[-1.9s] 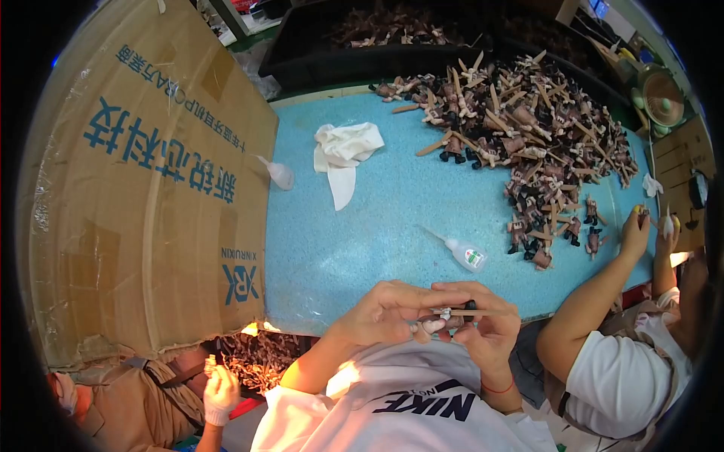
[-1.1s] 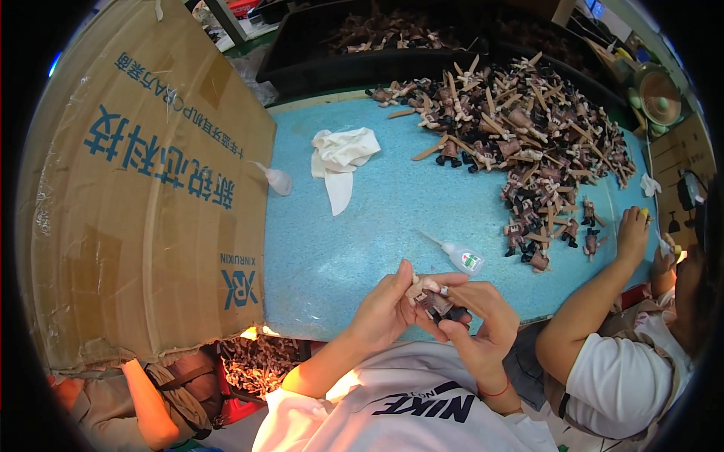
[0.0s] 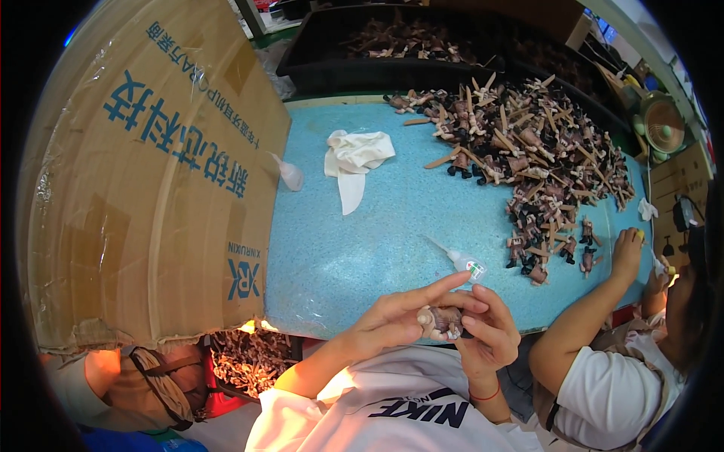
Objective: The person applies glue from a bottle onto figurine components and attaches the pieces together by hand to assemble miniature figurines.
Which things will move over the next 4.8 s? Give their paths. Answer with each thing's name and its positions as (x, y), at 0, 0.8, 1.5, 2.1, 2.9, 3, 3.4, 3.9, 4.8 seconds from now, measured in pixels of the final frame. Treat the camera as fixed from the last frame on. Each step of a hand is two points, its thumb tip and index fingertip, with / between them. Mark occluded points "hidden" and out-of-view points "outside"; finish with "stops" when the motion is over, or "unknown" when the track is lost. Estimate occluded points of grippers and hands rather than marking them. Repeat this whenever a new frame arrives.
brown figurine with sword: (443, 321) (436, 325) (436, 322) (434, 341) (438, 318) (439, 318) (445, 311) (447, 300) (434, 301)
left hand: (421, 329)/(459, 271) (420, 342)/(464, 303) (421, 332)/(465, 291) (427, 363)/(472, 310) (420, 320)/(460, 285) (421, 320)/(460, 283) (425, 308)/(458, 283) (411, 288)/(439, 303) (407, 285)/(434, 307)
right hand: (441, 337)/(464, 319) (433, 339)/(453, 322) (436, 342)/(459, 322) (434, 354)/(450, 338) (437, 330)/(457, 315) (438, 331)/(459, 314) (442, 331)/(459, 306) (451, 322)/(461, 300) (423, 327)/(452, 300)

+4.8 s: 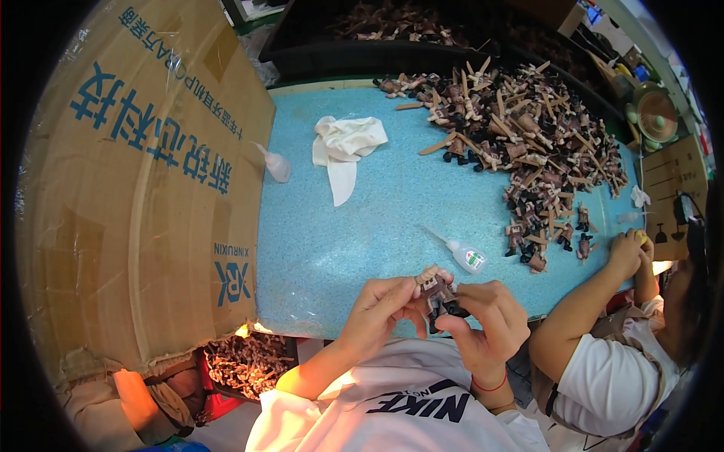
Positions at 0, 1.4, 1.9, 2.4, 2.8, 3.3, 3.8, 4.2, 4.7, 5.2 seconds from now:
small round tan piece: hidden hidden hidden hidden hidden hidden hidden (173, 303) (272, 288) (403, 262)
left hand: (409, 281)/(436, 302) (386, 303)/(403, 282) (360, 326)/(375, 325) (309, 339)/(312, 334) (221, 311)/(218, 300) (199, 237)/(202, 229) (206, 194)/(210, 192) (185, 306)/(178, 306) (381, 274)/(387, 266) (378, 282)/(384, 274)
right hand: (428, 325)/(458, 296) (437, 121)/(433, 100) (476, 228)/(473, 216) (471, 254)/(464, 244) (469, 249)/(461, 239) (458, 247)/(449, 233) (450, 254)/(439, 244) (461, 266)/(455, 255) (506, 265)/(507, 256) (517, 259)/(526, 247)

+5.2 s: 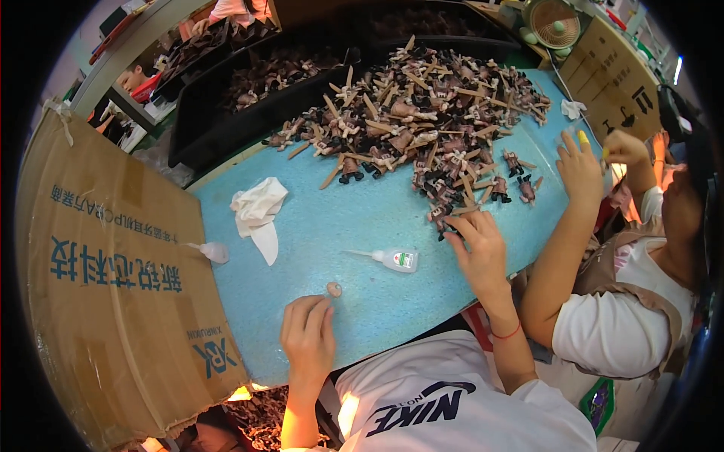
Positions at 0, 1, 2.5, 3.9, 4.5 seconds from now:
brown figurine with sword: (527, 190) (463, 214) (315, 321) (345, 300) (350, 300)
labeled white glue bottle: (397, 260) (397, 260) (430, 223) (453, 185) (448, 125)
left hand: (327, 315)/(326, 306) (386, 333)/(387, 325) (318, 330)/(317, 311) (346, 315)/(336, 292) (348, 315)/(340, 307)
right hand: (451, 238)/(452, 223) (456, 223)/(456, 195) (449, 221)/(421, 219) (495, 178)/(433, 173) (500, 129)/(432, 109)

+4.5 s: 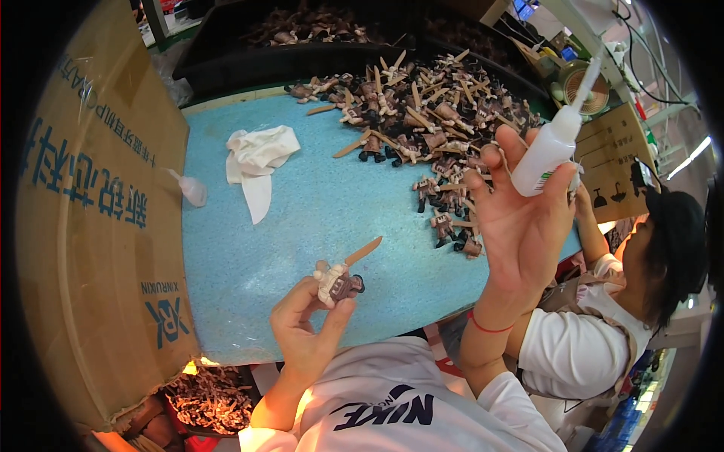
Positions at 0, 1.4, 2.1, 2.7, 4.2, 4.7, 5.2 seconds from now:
brown figurine with sword: (338, 285) (319, 272) (335, 272) (339, 280) (337, 286) stops
labeled white glue bottle: (545, 153) (477, 210) (474, 313) (457, 324) (456, 319) stops
left hand: (347, 301)/(338, 290) (330, 293)/(313, 261) (343, 287)/(331, 271) (346, 292)/(332, 268) (347, 297)/(332, 277) stops
right hand: (575, 174)/(529, 131) (509, 213)/(477, 200) (469, 328)/(478, 295) (435, 340)/(457, 307) (431, 332)/(451, 302) stops

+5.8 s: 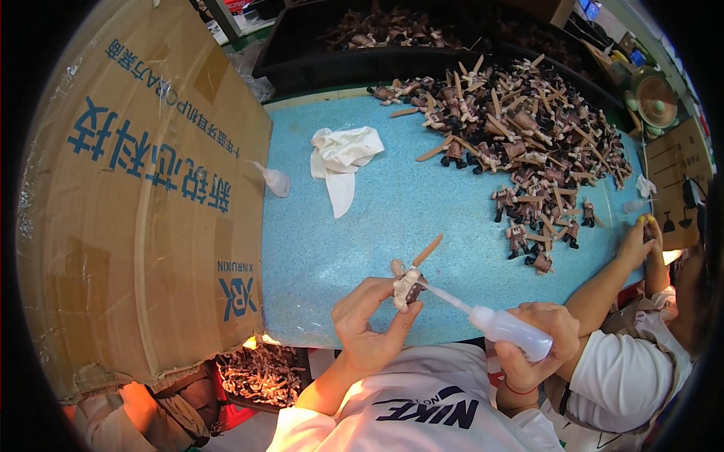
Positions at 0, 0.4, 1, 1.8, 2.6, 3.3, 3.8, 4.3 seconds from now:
brown figurine with sword: (408, 289) (412, 287) (411, 289) (408, 292) (366, 281) (342, 284) (321, 287) (351, 295)
labeled white glue bottle: (511, 332) (507, 343) (511, 345) (511, 333) (499, 250) (457, 241) (454, 231) (454, 231)
small round tan piece: (398, 267) (398, 267) (398, 267) (398, 267) (398, 267) (398, 267) (398, 267) (415, 280)
left hand: (415, 302)/(404, 284) (417, 302)/(408, 286) (418, 304)/(408, 288) (417, 306)/(406, 292) (365, 295)/(368, 266) (341, 297)/(343, 276) (322, 303)/(326, 277) (355, 310)/(350, 295)
right hand: (487, 342)/(512, 315) (483, 356)/(509, 330) (486, 355)/(511, 329) (487, 343)/(511, 319) (500, 257)/(494, 245) (456, 255)/(465, 240) (434, 272)/(432, 261) (410, 275)/(407, 265)

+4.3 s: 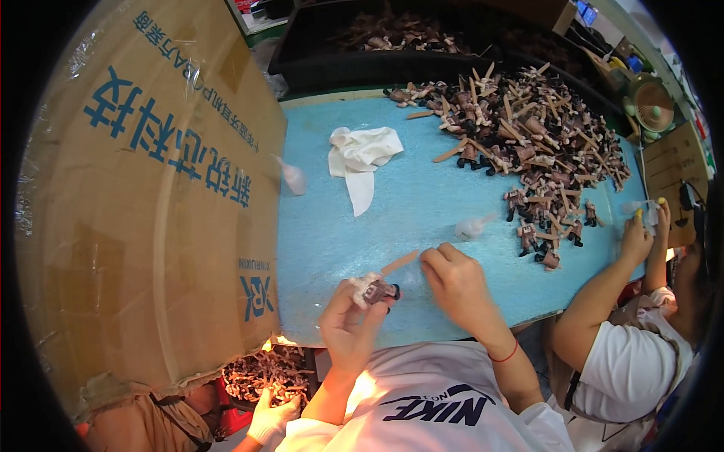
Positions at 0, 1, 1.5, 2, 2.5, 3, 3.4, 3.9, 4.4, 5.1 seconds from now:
brown figurine with sword: (374, 292) (442, 300) (456, 300) (460, 300) (467, 294) (473, 303) (472, 303) (474, 297) (477, 297) (470, 290)
small round tan piece: (437, 276) (486, 307) (483, 305) (478, 303) hidden hidden hidden hidden hidden hidden
left hand: (379, 306)/(374, 291) (433, 308)/(435, 293) (444, 307)/(448, 294) (443, 307)/(447, 292) (447, 310)/(465, 278) (460, 321)/(477, 285) (468, 323)/(474, 283) (461, 322)/(479, 282) (470, 318)/(483, 279) (459, 310)/(468, 271)
right hand: (426, 272)/(424, 262) (489, 310)/(480, 291) (486, 304)/(485, 296) (480, 305)/(480, 298) (485, 303)/(483, 295) (489, 313)/(484, 283) (481, 315)/(483, 274) (483, 311)/(485, 273) (484, 312)/(491, 273) (482, 300)/(478, 269)

